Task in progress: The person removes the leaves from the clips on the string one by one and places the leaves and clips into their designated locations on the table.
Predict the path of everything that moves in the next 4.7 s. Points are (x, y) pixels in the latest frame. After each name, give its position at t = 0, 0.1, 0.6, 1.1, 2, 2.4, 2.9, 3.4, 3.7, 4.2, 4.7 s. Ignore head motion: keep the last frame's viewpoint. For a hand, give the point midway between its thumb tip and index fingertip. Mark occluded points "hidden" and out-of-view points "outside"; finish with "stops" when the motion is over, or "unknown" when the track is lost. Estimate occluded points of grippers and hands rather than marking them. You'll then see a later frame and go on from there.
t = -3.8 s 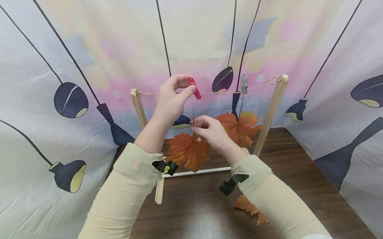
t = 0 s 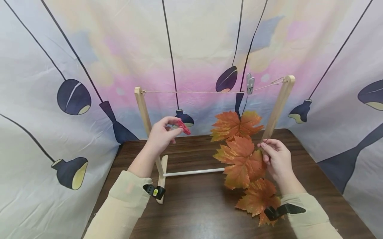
red clothespin: (184, 128) (183, 130) (179, 136) (176, 140) (176, 154) (175, 160) (170, 166) (164, 171) (162, 172) (158, 174) (155, 176)
orange maple leaf: (241, 161) (240, 161) (241, 165) (242, 167) (244, 174) (245, 177) (245, 180) (245, 182) (245, 184) (246, 187) (246, 190)
left hand: (177, 124) (177, 126) (172, 131) (168, 138) (167, 154) (167, 161) (162, 167) (156, 171) (153, 173) (149, 175) (145, 177)
right hand: (259, 143) (260, 144) (261, 147) (263, 150) (263, 158) (264, 162) (264, 165) (264, 167) (265, 169) (265, 172) (265, 175)

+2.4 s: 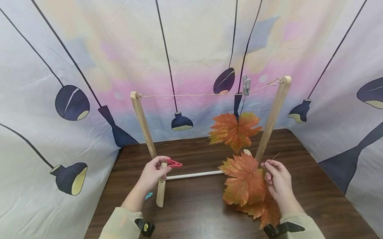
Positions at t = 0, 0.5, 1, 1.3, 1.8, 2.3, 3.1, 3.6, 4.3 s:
red clothespin: (174, 163) (169, 169) (163, 174) (162, 175) (157, 177) (154, 180) (150, 179) (145, 181) (146, 186)
orange maple leaf: (244, 179) (245, 182) (245, 184) (245, 186) (246, 189) (247, 192) (248, 196) (249, 198) (250, 201)
left hand: (166, 164) (161, 170) (155, 174) (153, 176) (149, 178) (144, 180) (140, 180) (136, 183) (136, 187)
right hand: (263, 163) (263, 166) (263, 168) (265, 170) (265, 173) (265, 176) (266, 181) (267, 183) (268, 185)

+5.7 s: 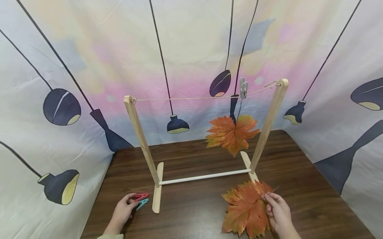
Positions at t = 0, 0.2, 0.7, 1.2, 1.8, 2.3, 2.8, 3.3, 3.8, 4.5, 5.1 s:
left hand: (131, 199) (131, 199) (130, 199) (130, 200) (128, 198) (123, 190) (119, 179) (119, 174) (118, 169) (115, 154) (116, 148)
right hand: (262, 195) (263, 196) (265, 198) (267, 200) (275, 199) (283, 196) (283, 185) (285, 178) (284, 173) (288, 157) (283, 154)

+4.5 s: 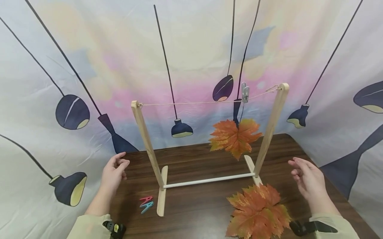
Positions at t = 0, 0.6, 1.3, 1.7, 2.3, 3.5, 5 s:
left hand: (121, 157) (123, 150) (127, 149) (135, 152) (148, 148) (165, 136) (197, 123)
right hand: (291, 160) (286, 156) (278, 149) (271, 148) (267, 146) (255, 131) (246, 122)

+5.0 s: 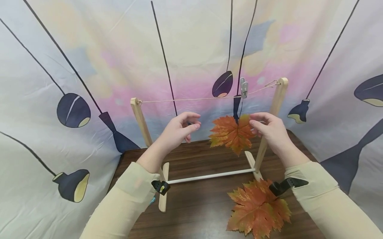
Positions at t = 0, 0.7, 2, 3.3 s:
left hand: (196, 120) (208, 109) (228, 90) (243, 81)
right hand: (245, 119) (240, 116) (237, 112) (235, 112)

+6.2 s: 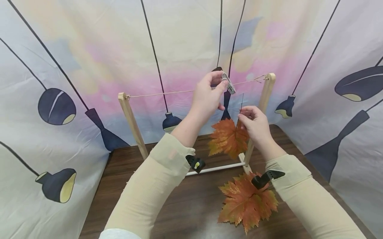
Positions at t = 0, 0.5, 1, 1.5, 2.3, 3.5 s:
gray clothespin: (229, 84) (227, 96) (219, 109) (215, 118) (206, 132) (193, 150)
orange maple leaf: (229, 138) (231, 140) (232, 146) (231, 149) (231, 157) (232, 163)
left hand: (222, 76) (221, 87) (214, 102) (208, 112) (200, 126) (185, 148)
right hand: (235, 112) (237, 115) (237, 122) (238, 128) (241, 137) (244, 146)

